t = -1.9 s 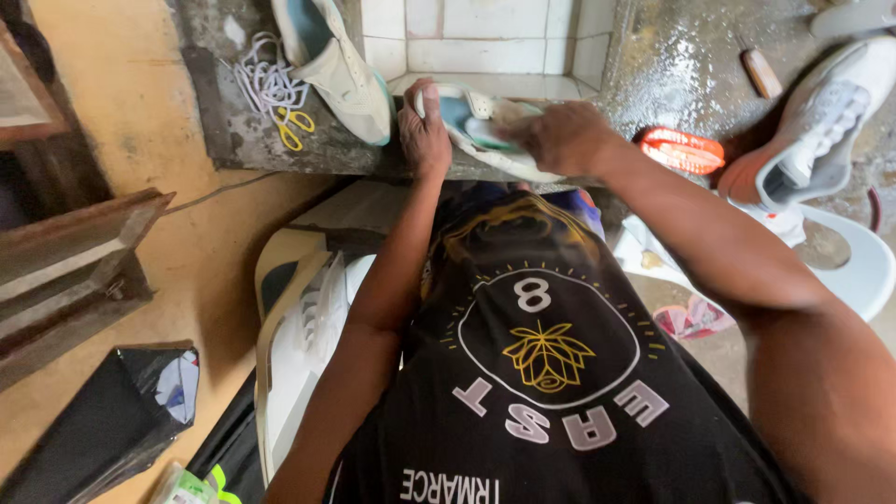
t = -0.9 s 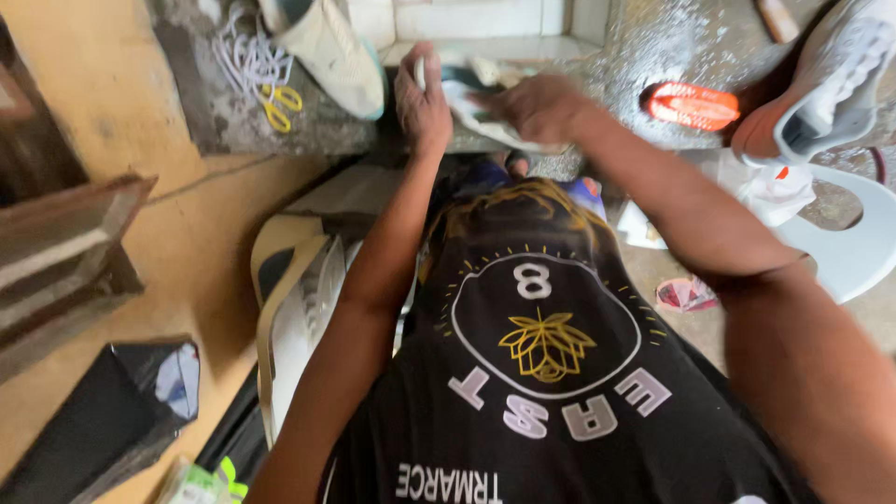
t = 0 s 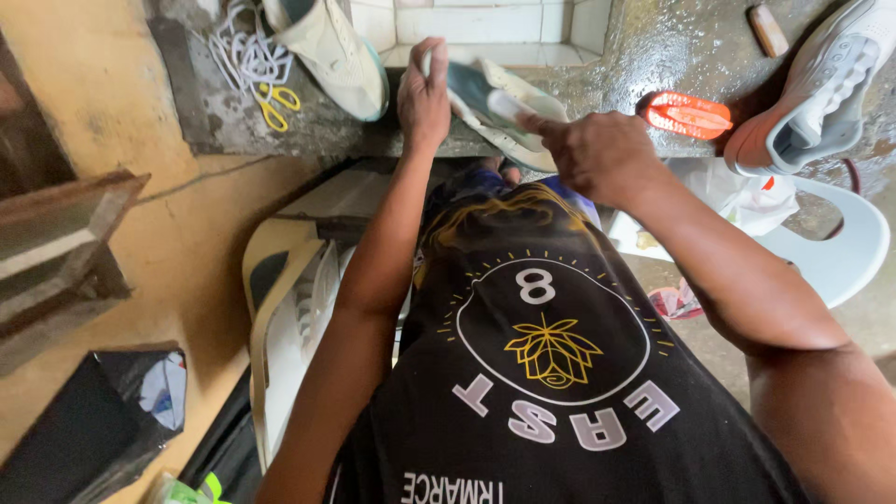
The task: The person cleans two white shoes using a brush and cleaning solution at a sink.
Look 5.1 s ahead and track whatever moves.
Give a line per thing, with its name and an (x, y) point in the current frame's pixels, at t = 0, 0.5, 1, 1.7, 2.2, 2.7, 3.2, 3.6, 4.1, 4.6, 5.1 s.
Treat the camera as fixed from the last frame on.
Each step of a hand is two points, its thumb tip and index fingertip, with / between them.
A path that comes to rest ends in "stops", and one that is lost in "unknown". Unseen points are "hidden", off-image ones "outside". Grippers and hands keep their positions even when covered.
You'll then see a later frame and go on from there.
white sneaker with teal sole: (497, 109) (487, 65) (455, 47) (489, 56) (499, 55) (497, 43) (498, 34) (482, 51) (502, 79) (481, 57) (506, 71)
green and white scrub brush: (515, 111) (546, 89) (465, 69) (492, 131) (522, 70) (511, 59) (499, 49) (502, 82) (505, 120) (515, 119) (526, 118)
left hand: (438, 55)/(440, 41) (446, 120)/(414, 77) (456, 95)/(441, 86) (481, 87)/(448, 44) (486, 87)/(463, 15) (474, 53)/(457, 12) (472, 69)/(452, 32) (475, 105)/(465, 89) (479, 111)/(478, 76) (490, 115)/(457, 73) (485, 91)/(444, 33)
right hand: (555, 159)/(533, 112) (569, 139)/(562, 91) (498, 132)/(491, 87) (518, 155)/(507, 129) (533, 125)/(522, 79) (515, 104)/(500, 59) (512, 82)/(507, 60) (493, 100)/(502, 67) (544, 133)/(547, 128) (493, 76)/(486, 74) (571, 138)/(558, 122)

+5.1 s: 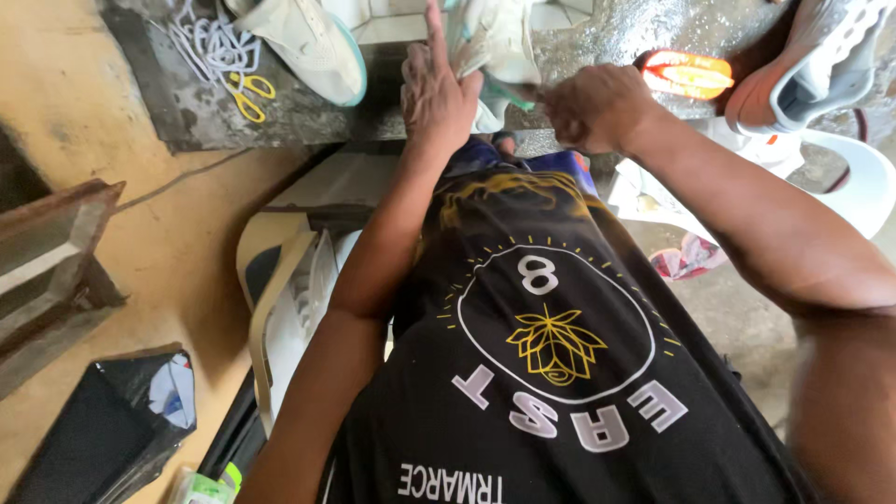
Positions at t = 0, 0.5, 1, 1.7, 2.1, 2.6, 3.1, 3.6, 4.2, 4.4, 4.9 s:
white sneaker with teal sole: (493, 49) (497, 42) (492, 36) (515, 23) (503, 24) (502, 12) (489, 22) (492, 1) outside outside outside
green and white scrub brush: (518, 97) (580, 63) (556, 4) outside outside outside outside outside outside outside outside
left hand: (473, 72)/(425, 13) (482, 76)/outside (483, 89)/(442, 24) outside/(510, 9) outside outside (416, 2)/outside (414, 1)/outside outside outside outside
right hand: (565, 115)/(551, 98) (599, 122)/(590, 57) (523, 13)/outside outside unknown

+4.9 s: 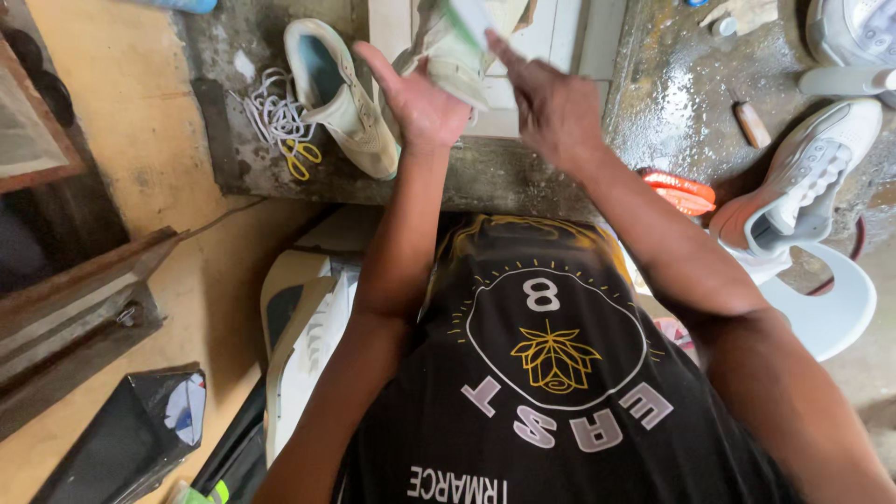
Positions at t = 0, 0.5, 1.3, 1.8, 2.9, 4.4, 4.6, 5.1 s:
white sneaker with teal sole: (451, 49) (468, 43) (430, 31) (463, 36) (478, 159) (504, 128) (487, 140) (489, 145)
green and white scrub brush: (480, 28) (524, 4) (481, 41) (502, 32) (523, 120) (530, 143) (530, 125) (501, 141)
left hand: (359, 60)/(445, 20) (363, 56)/(458, 21) (339, 16)/outside (378, 37)/outside (492, 179)/(480, 132) (499, 193)/(500, 146) (479, 198)/(476, 157) (476, 217)/(468, 180)
right hand: (511, 97)/(486, 53) (547, 84)/(516, 41) (529, 107)/(509, 68) (545, 89)/(514, 44) (553, 150)/(535, 117) (570, 166)/(557, 140) (545, 163)/(532, 132) (554, 156)/(510, 137)

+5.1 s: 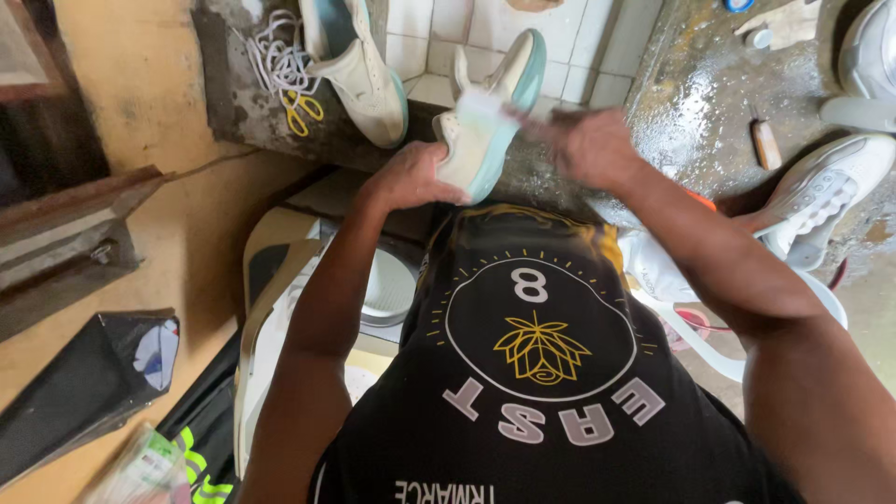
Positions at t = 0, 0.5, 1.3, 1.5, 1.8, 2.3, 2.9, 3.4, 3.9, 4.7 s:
white sneaker with teal sole: (487, 119) (493, 121) (514, 75) (531, 75) (502, 32) outside (562, 12) (596, 17) (603, 18) (641, 6)
green and white scrub brush: (501, 115) (550, 83) outside stops
left hand: (467, 194)/(463, 154) (457, 183)/(464, 167) (487, 135)/(486, 125) (480, 129)/(502, 109) (514, 70)/(520, 33) outside outside outside outside outside
right hand: (554, 137)/(511, 111) (583, 119)/(563, 70) (624, 89)/(627, 63) (662, 34)/(566, 48) (570, 61)/(549, 4) (538, 20)/(513, 6) (584, 30)/(558, 27) (627, 49)/(597, 43) (616, 57)/(613, 34) (676, 53)/(649, 44)

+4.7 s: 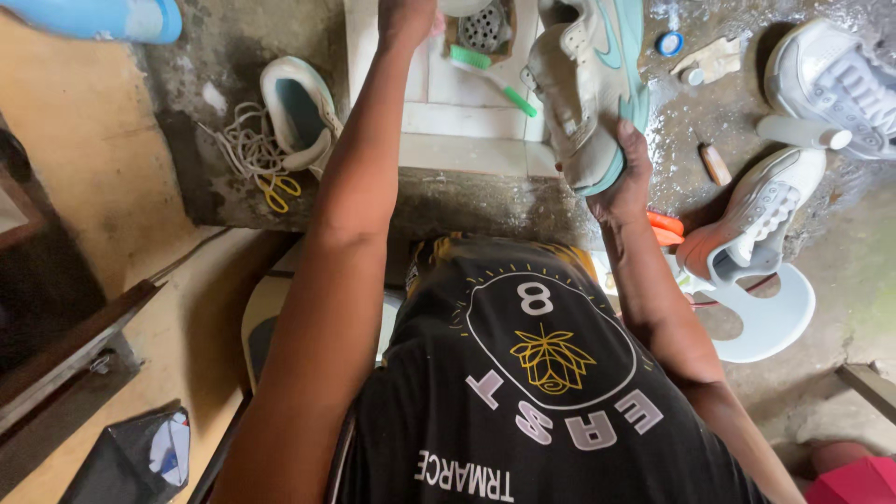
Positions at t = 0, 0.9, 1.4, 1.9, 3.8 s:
white sneaker with teal sole: (588, 87) (575, 50) (579, 40) (550, 48) (548, 16)
translucent round plastic bowl: (462, 4) (450, 111) stops
right hand: (625, 129)/(600, 113) (584, 90)/(614, 27) (587, 59)/(610, 16) (579, 29)/(548, 25) (589, 78)/outside

